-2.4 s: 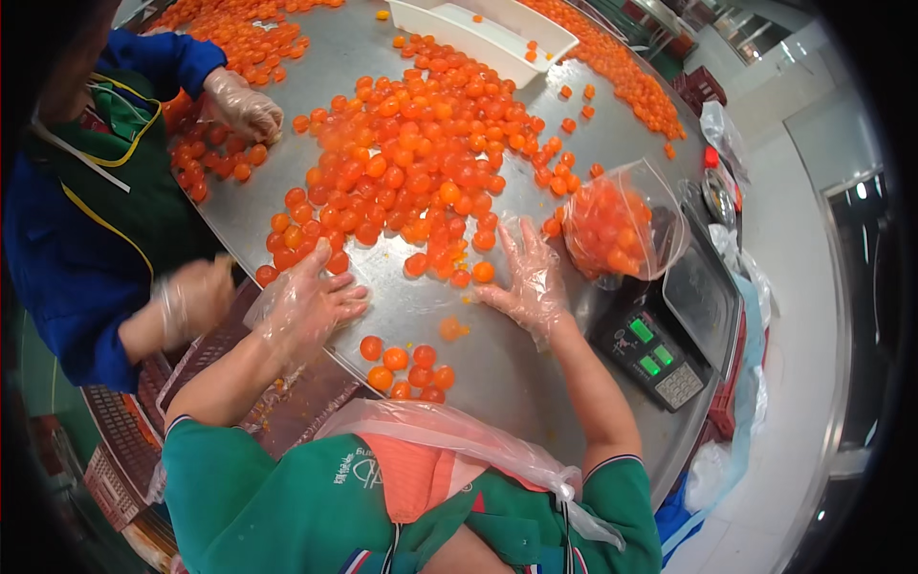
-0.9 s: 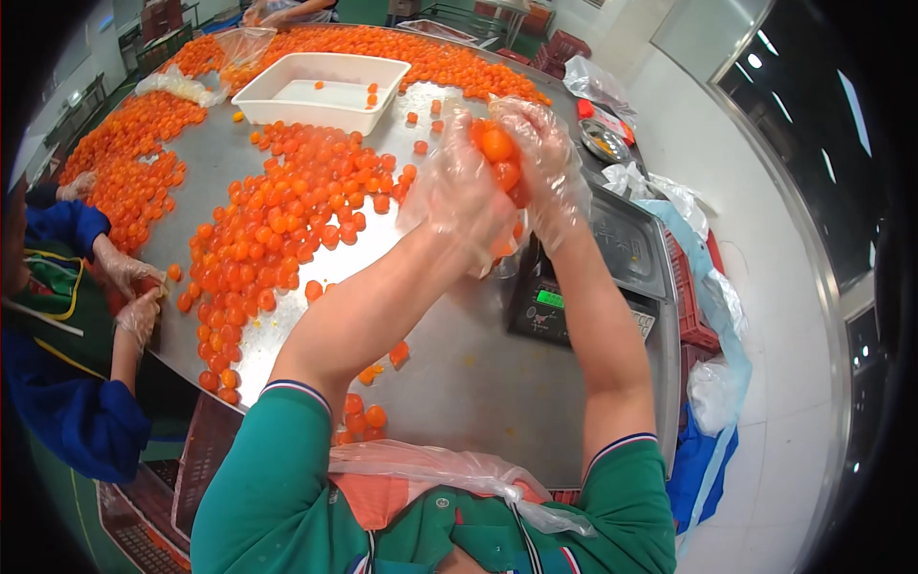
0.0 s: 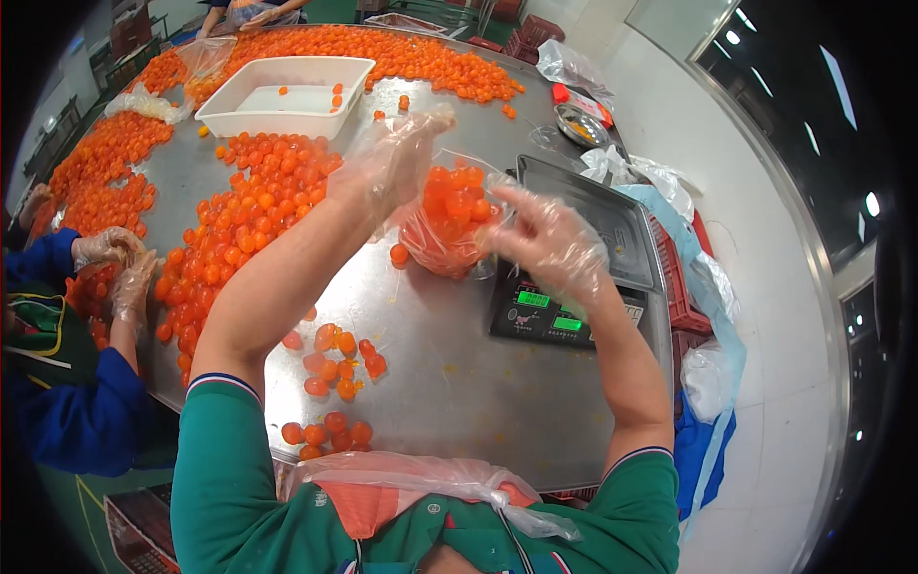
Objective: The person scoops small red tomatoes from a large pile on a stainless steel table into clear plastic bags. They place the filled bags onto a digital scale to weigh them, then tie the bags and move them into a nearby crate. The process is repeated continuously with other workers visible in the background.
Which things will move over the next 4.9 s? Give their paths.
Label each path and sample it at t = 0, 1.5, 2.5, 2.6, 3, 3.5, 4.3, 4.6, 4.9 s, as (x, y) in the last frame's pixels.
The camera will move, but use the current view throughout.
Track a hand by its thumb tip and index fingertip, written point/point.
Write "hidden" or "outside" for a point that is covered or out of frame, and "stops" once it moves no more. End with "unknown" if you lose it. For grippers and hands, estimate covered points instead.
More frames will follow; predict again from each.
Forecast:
clear plastic bag of tomatoes: (448, 230) (493, 174) (611, 205) (612, 212) (608, 219) stops
left hand: (443, 129)/(441, 131) outside (649, 65)/(632, 87) (633, 62)/(609, 88) (305, 369)/(306, 343) (331, 428)/(336, 397) (286, 437)/(273, 392) (274, 431)/(259, 378) (264, 458)/(253, 405)
right hand: (492, 235)/(501, 197) (670, 73)/(657, 84) (728, 165)/(728, 171) (729, 169)/(733, 156) (632, 197)/(670, 161) (456, 162)/(487, 159) (286, 307)/(270, 267) (371, 204)/(387, 176) (401, 145)/(434, 128)

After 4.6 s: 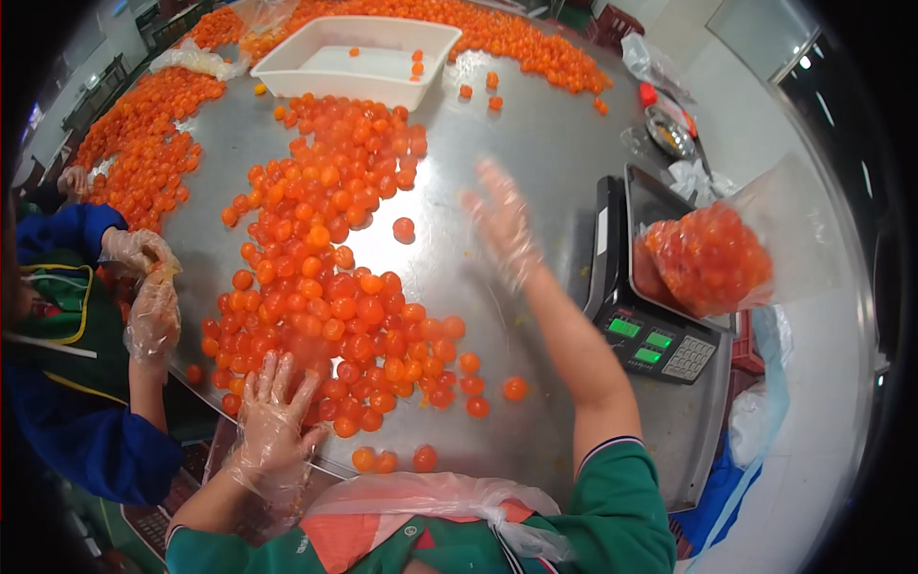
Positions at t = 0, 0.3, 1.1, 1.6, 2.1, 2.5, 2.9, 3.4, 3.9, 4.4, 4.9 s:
left hand: (321, 436)/(310, 378) (306, 461)/(300, 405) (312, 450)/(315, 401) (318, 420)/(326, 374) (310, 428)/(291, 389) (372, 442)/(316, 404) (322, 350)/(349, 328) (410, 482)/(389, 432) (410, 470)/(350, 412) (386, 392)/(396, 362) (366, 474)/(361, 451)
right hand: (459, 197)/(477, 166) (488, 130)/(523, 116) (324, 218)/(327, 199) (390, 428)/(372, 386) (550, 427)/(563, 356) (481, 399)/(466, 319) (374, 415)/(353, 323) (473, 442)/(433, 414) (473, 468)/(438, 413) (393, 418)/(377, 342) (492, 463)/(459, 468)

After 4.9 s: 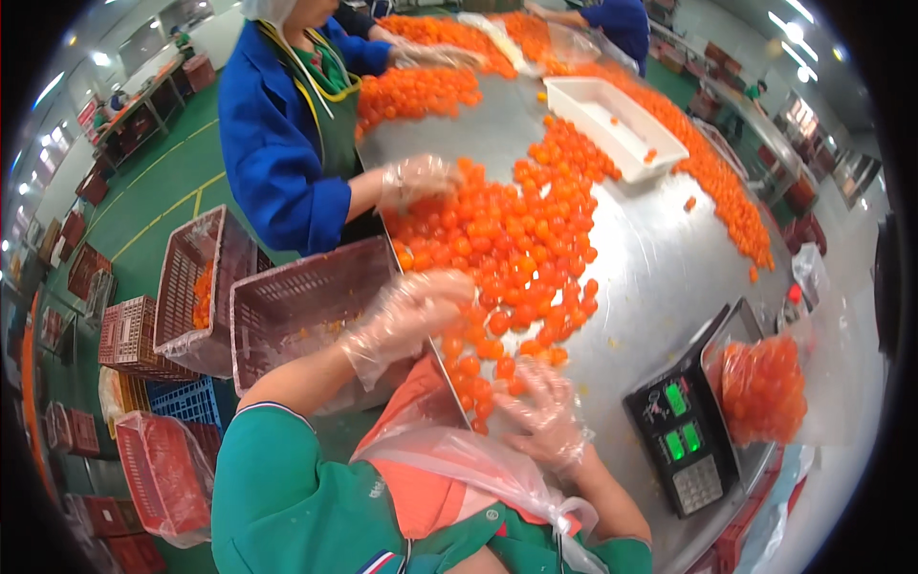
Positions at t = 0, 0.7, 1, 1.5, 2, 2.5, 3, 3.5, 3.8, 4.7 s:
clear plastic bag of tomatoes: (766, 387) (766, 387) (766, 387) (766, 387) (766, 387) (766, 387) (766, 387) (774, 384) (763, 374) (789, 401)
handful of small red tomatoes: hidden (523, 341) (523, 341) (525, 329) (520, 350) (510, 330) (505, 309) (490, 291) hidden hidden
left hand: (458, 314)/(467, 302) (438, 330)/(459, 338) (474, 346)/(476, 364) (498, 319)/(522, 329) (496, 317)/(518, 323) (472, 310)/(491, 309) (480, 262)/(519, 273) (476, 224)/(481, 214) (524, 394)/(559, 379) (526, 339)/(547, 323)
right hand: (513, 423)/(499, 391) (591, 315)/(614, 291) (602, 314)/(621, 296) (542, 308)/(548, 287) (511, 348)/(518, 325) (470, 346)/(505, 295) (541, 373)/(570, 349) unknown

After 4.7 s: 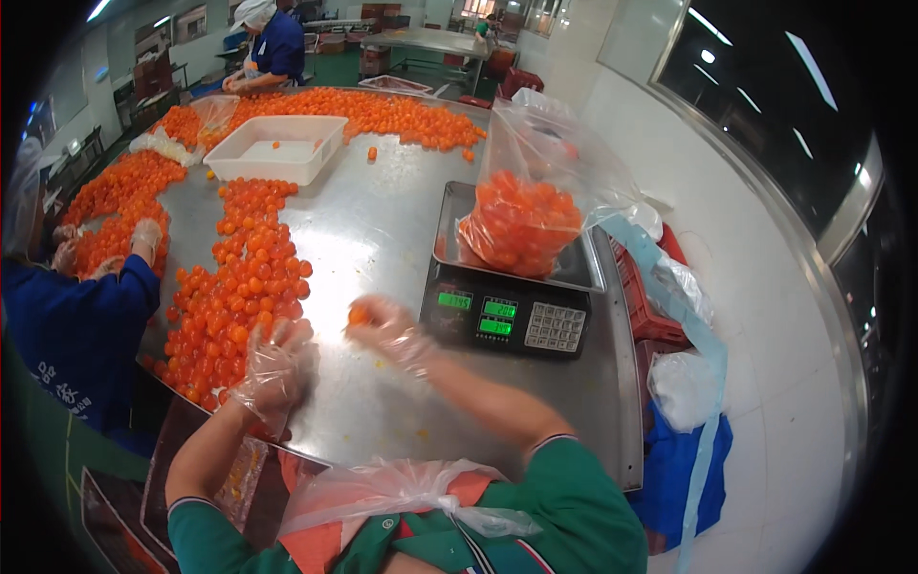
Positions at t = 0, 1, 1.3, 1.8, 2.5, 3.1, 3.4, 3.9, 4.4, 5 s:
clear plastic bag of tomatoes: (524, 212) (524, 212) (508, 202) (507, 200) (410, 394) (408, 390) (409, 397) (409, 391) (409, 391) (423, 409)
left hand: (308, 374)/(311, 349) (495, 171)/(525, 131) (472, 135)/(479, 123) (450, 90)/(426, 86) (319, 344)/(308, 332) (361, 378)/(363, 348) (337, 353)/(343, 359) (327, 319)/(339, 330) (327, 330)/(334, 336) (458, 362)/(476, 316)
right hand: (345, 331)/(346, 311) (595, 215)/(602, 184) (603, 206)/(602, 200) (631, 149)/(634, 155) (518, 345)/(518, 343) (462, 391)/(447, 342) (479, 359)/(471, 354) (493, 323)/(487, 324) (487, 332)/(484, 334) (493, 357)/(491, 354)

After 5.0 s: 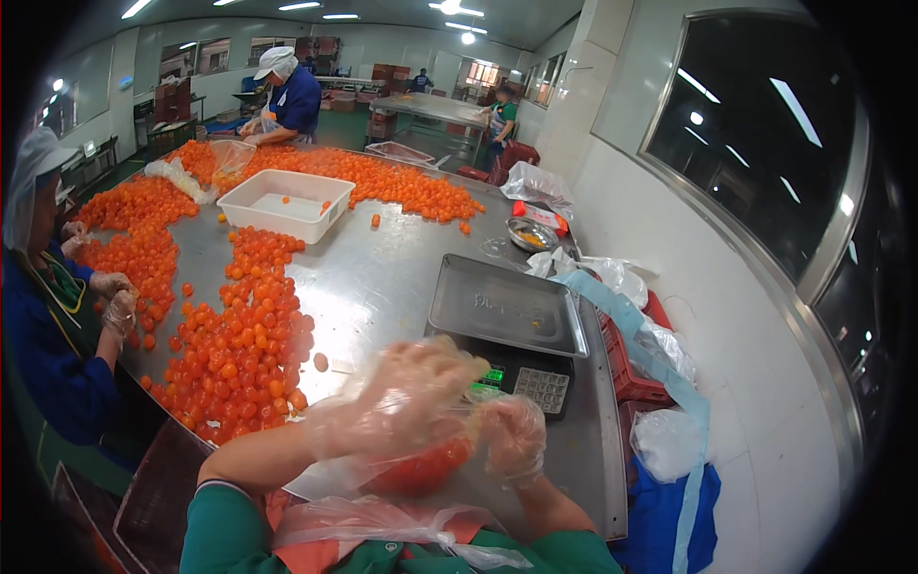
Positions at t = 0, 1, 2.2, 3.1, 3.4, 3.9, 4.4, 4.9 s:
clear plastic bag of tomatoes: (419, 459) (422, 471) (414, 459) (405, 449) (405, 449) (423, 463) (420, 474) (400, 453)
left hand: (455, 417)/(473, 377) (458, 435)/(471, 426) (411, 424)/(411, 419) (341, 390)/(342, 384) (334, 386)/(330, 383) (449, 421)/(469, 398) (460, 438)/(461, 433) (357, 403)/(356, 397)
right hand: (486, 416)/(484, 413) (492, 429)/(491, 429) (489, 430)/(488, 438) (492, 424)/(486, 427) (489, 426)/(485, 429) (484, 433)/(481, 435) (461, 432)/(467, 434) (465, 436)/(473, 439)

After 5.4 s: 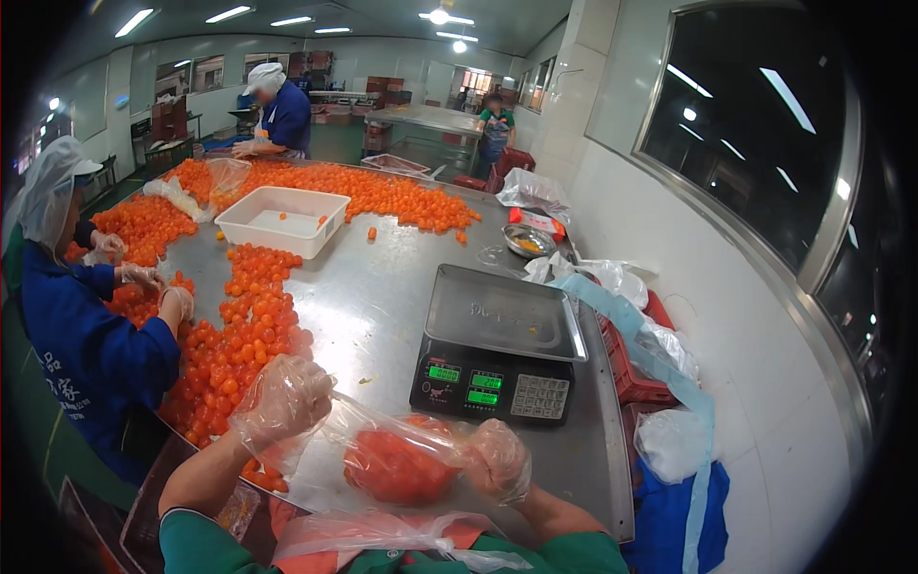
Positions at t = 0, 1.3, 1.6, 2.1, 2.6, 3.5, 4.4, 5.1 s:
clear plastic bag of tomatoes: (403, 456) (413, 487) (412, 493) (420, 488) (401, 458) (404, 457) outside hidden
left hand: (317, 397)/(321, 393) (444, 459)/(449, 444) (452, 463)/(448, 457) (446, 454)/(444, 449) (323, 402)/(327, 395) (256, 464)/(257, 470) outside/(186, 559) unknown
right hand: (463, 447)/(471, 453) (450, 457)/(457, 461) (450, 457)/(457, 463) (463, 456)/(470, 462) (473, 454)/(484, 461) (450, 468)/(450, 426) (151, 558)/(145, 529) unknown

